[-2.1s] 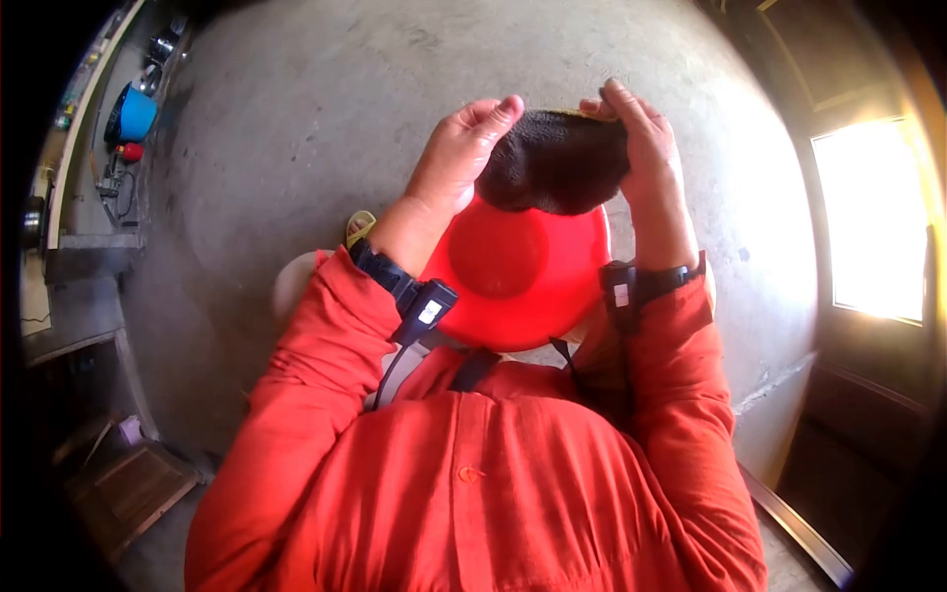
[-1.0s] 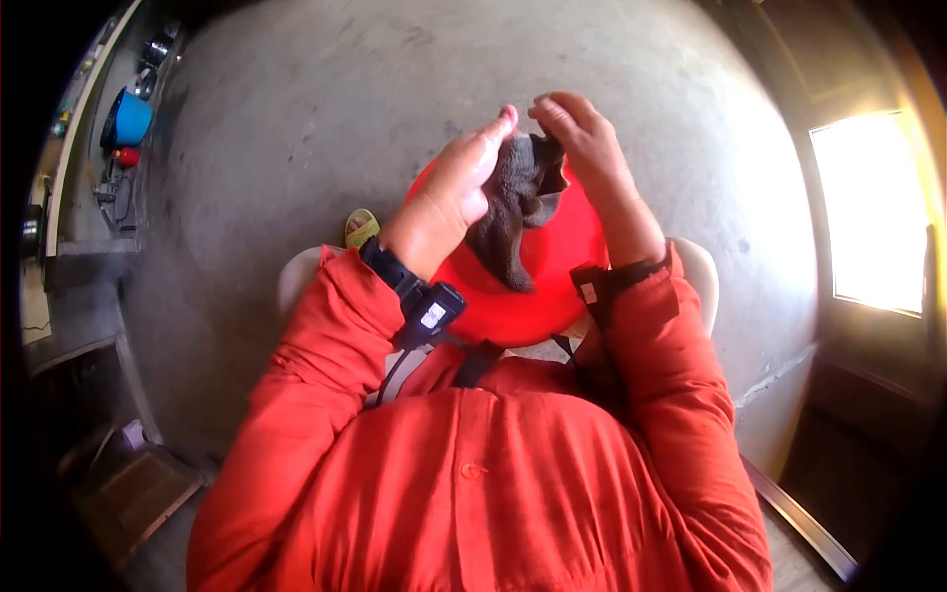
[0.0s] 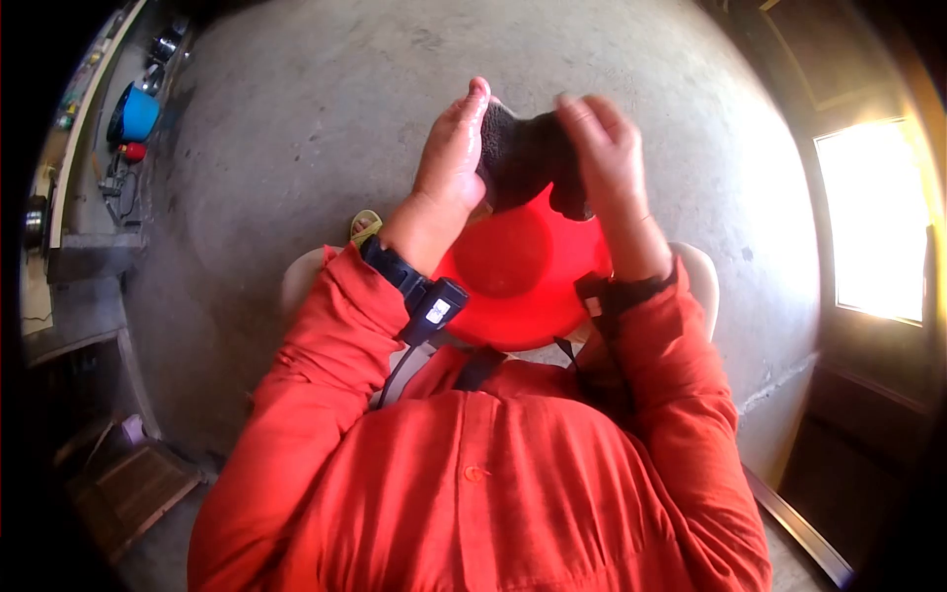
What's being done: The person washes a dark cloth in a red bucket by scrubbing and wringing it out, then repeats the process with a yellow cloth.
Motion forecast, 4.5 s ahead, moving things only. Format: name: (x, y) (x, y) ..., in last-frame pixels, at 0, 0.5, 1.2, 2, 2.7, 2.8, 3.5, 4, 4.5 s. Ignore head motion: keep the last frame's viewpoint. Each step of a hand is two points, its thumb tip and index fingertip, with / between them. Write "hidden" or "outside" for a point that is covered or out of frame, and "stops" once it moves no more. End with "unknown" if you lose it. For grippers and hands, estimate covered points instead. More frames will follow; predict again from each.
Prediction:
two-sided dark grey and yellow cloth: (530, 158) (580, 189) (547, 166) (567, 159) (607, 159) (587, 153) (574, 207) (540, 217) (544, 185)
left hand: (482, 85)/(498, 106) (533, 157)/(549, 172) (493, 111)/(501, 121) (551, 117)/(544, 114) (563, 141)/(561, 141) (524, 102)/(539, 118) (523, 155)/(537, 161) (525, 153)/(541, 168) (526, 122)/(536, 143)
right hand: (563, 107)/(561, 113) (496, 167)/(515, 180) (564, 123)/(544, 135) (598, 119)/(586, 125) (671, 124)/(656, 117) (656, 122)/(640, 117) (475, 186)/(498, 185) (526, 139)/(540, 146) (572, 129)/(555, 151)

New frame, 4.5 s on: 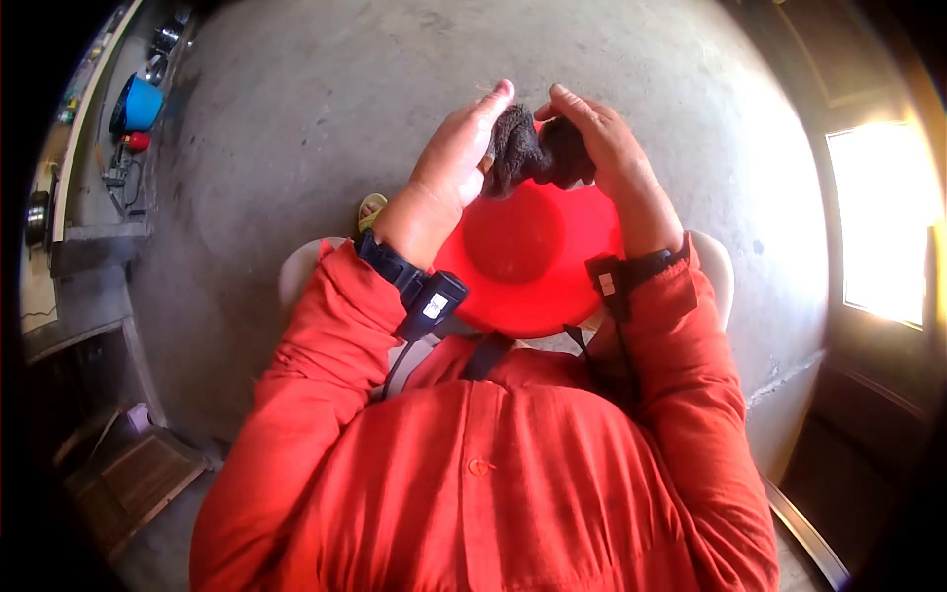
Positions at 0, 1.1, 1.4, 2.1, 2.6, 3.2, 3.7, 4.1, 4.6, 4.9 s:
two-sided dark grey and yellow cloth: (530, 151) (486, 218) (515, 195) (496, 200) (508, 197) (517, 242) (560, 202) (550, 233) (563, 198) (553, 240)
left hand: (507, 85)/(520, 108) (498, 188)/(499, 179) (518, 202)/(530, 191) (514, 231)/(516, 226) (524, 220)/(524, 207) (528, 236)/(526, 236) (585, 193)/(587, 188) (580, 209)/(579, 197) (589, 210)/(590, 164) (579, 188)/(579, 169)
right hand: (559, 92)/(543, 117) (664, 130)/(653, 130) (672, 133)/(664, 134) (671, 129)/(662, 130) (660, 123)/(651, 126) (648, 141)/(639, 144) (601, 160)/(578, 157) (576, 170)/(539, 178) (536, 217)/(540, 177) (559, 183)/(532, 186)

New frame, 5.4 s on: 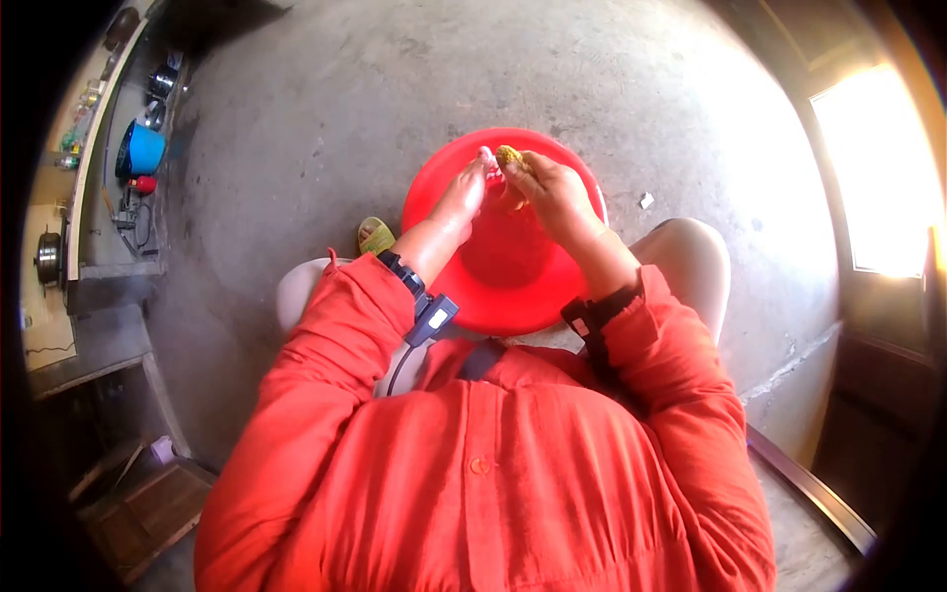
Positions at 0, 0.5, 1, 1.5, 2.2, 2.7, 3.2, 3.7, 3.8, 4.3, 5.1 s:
two-sided dark grey and yellow cloth: (509, 170) (478, 167) (506, 192) (478, 162) (498, 202) (537, 177) (483, 155) (511, 170) (514, 237) (516, 209) (488, 185)
left hand: (485, 148)/(498, 159) (492, 168)/(511, 169) (489, 157)/(515, 160) (497, 175)/(523, 171) (484, 161)/(502, 165) (536, 152)/(543, 151) (448, 103)/(460, 102) (496, 154)/(519, 165) (491, 157)/(512, 159) (496, 137)/(520, 147) (467, 127)/(474, 132)
right hand: (515, 164)/(514, 174) (487, 174)/(504, 165) (520, 147)/(530, 144) (482, 173)/(484, 170) (509, 159)/(523, 158) (532, 107)/(528, 122) (501, 183)/(500, 176) (481, 187)/(488, 183) (494, 172)/(502, 169) (512, 131)/(526, 146) (527, 183)/(522, 184)

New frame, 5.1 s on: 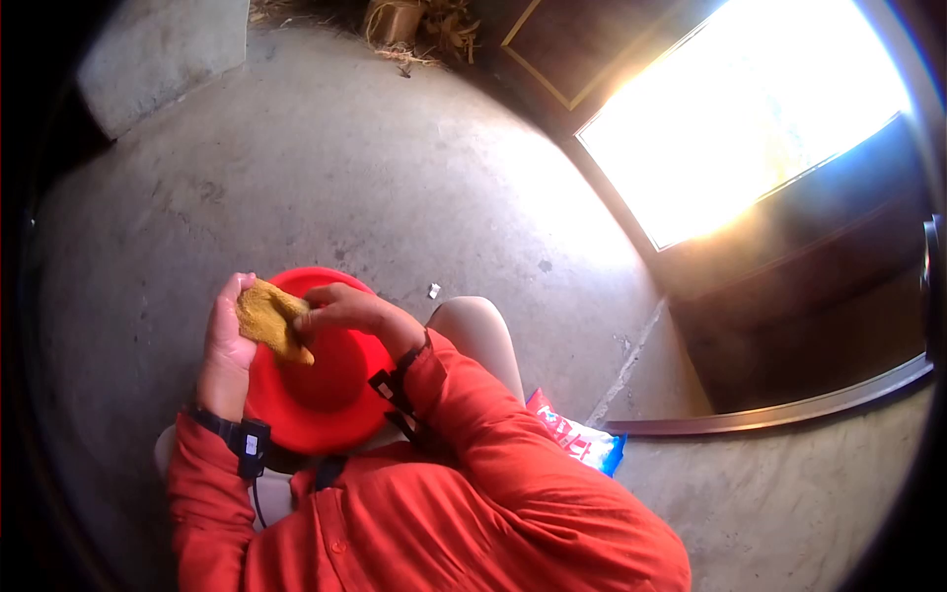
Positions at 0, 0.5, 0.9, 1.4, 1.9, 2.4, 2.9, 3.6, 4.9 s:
two-sided dark grey and yellow cloth: (272, 318) (284, 321) (293, 324) (303, 327) (284, 315) (293, 307) (303, 299) (254, 285) (310, 322)
left hand: (247, 271)/(253, 275) (261, 291)/(277, 287) (260, 283)/(277, 285) (282, 271)/(301, 275) (258, 272)/(273, 277) (273, 293)/(292, 288) (315, 292)/(317, 288) (218, 248)/(233, 243) (299, 278)/(311, 275)
right hand: (300, 309)/(299, 311) (258, 306)/(261, 290) (274, 307)/(283, 299) (292, 251)/(306, 264) (278, 274)/(289, 267) (268, 312)/(272, 305) (296, 224)/(296, 244) (277, 320)/(279, 315) (299, 236)/(306, 257)

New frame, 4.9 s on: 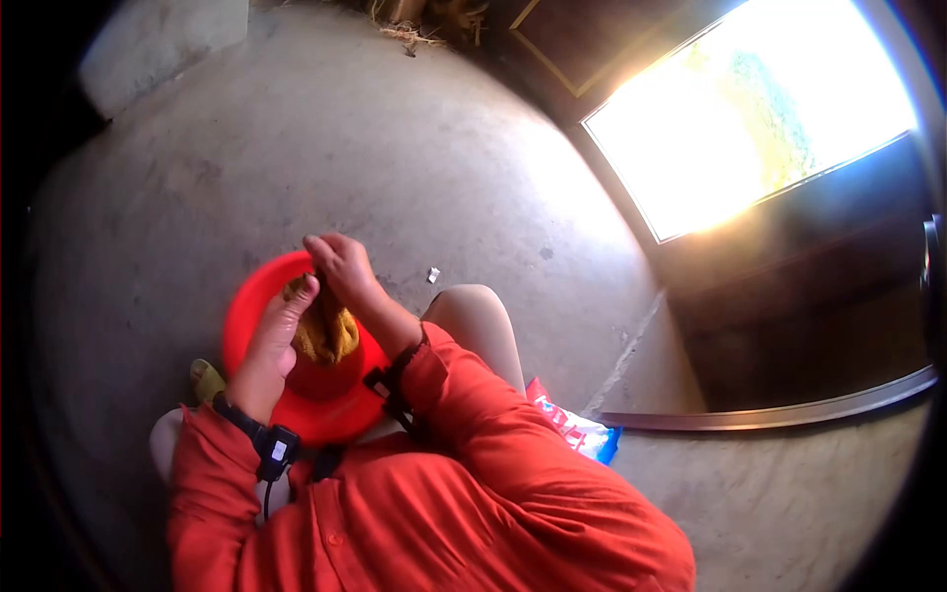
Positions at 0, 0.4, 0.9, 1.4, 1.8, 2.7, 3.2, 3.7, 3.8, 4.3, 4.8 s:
two-sided dark grey and yellow cloth: (323, 326) (280, 301) (307, 348) (312, 339) (311, 334) (271, 296) (297, 305) (309, 339) (307, 375) (316, 333) (285, 305)
left hand: (312, 283)/(323, 277) (255, 263)/(268, 260) (269, 283)/(286, 280) (283, 290)/(301, 285) (289, 284)/(307, 279) (245, 261)/(257, 255) (280, 274)/(278, 270) (273, 278)/(295, 277) (273, 278)/(293, 275) (302, 276)/(325, 284) (250, 257)/(265, 257)
right hand: (309, 236)/(316, 257) (295, 267)/(291, 279) (276, 301)/(286, 288) (296, 282)/(307, 282) (297, 264)/(315, 267) (296, 276)/(288, 283) (307, 270)/(313, 258) (288, 280)/(298, 270) (277, 296)/(281, 282) (306, 240)/(309, 242) (296, 278)/(291, 286)

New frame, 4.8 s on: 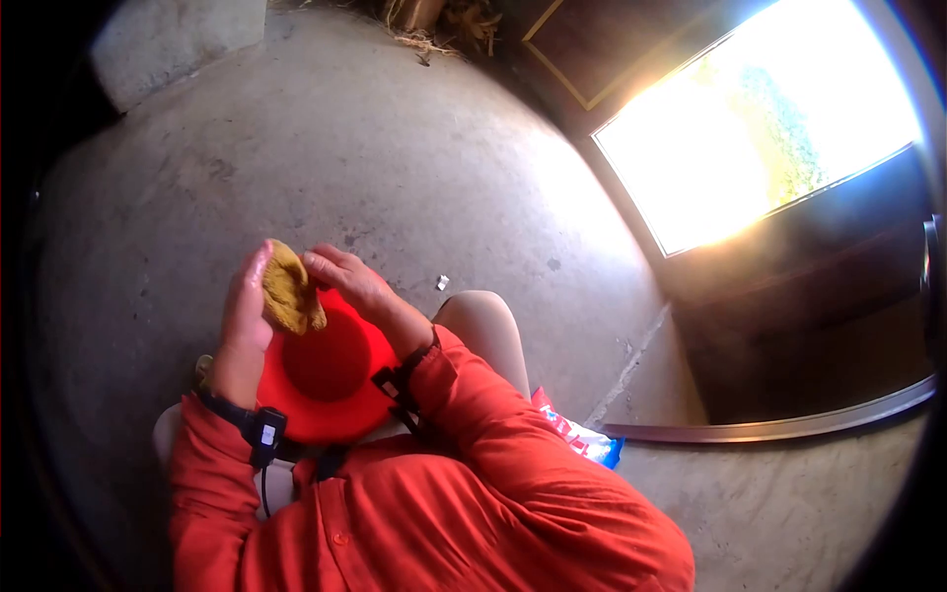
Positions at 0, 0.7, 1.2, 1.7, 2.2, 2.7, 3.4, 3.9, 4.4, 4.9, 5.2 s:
two-sided dark grey and yellow cloth: (291, 290) (317, 348) (313, 333) (311, 317) (288, 288) (287, 321) (308, 361) (311, 311) (290, 284) (283, 286) (306, 336)
left hand: (260, 241)/(275, 242) (280, 272)/(300, 274) (289, 278)/(301, 276) (307, 266)/(315, 273) (261, 240)/(270, 242) (268, 265)/(292, 264) (275, 282)/(293, 277) (308, 267)/(317, 270) (265, 250)/(277, 252) (260, 246)/(282, 258) (277, 267)/(288, 271)
right hand: (304, 264)/(298, 273) (281, 287)/(297, 275) (292, 277)/(301, 275) (308, 238)/(316, 250) (304, 293)/(305, 286) (271, 288)/(279, 266) (273, 296)/(286, 296) (311, 223)/(316, 242) (299, 256)/(298, 257) (293, 258)/(301, 239) (291, 266)/(296, 261)

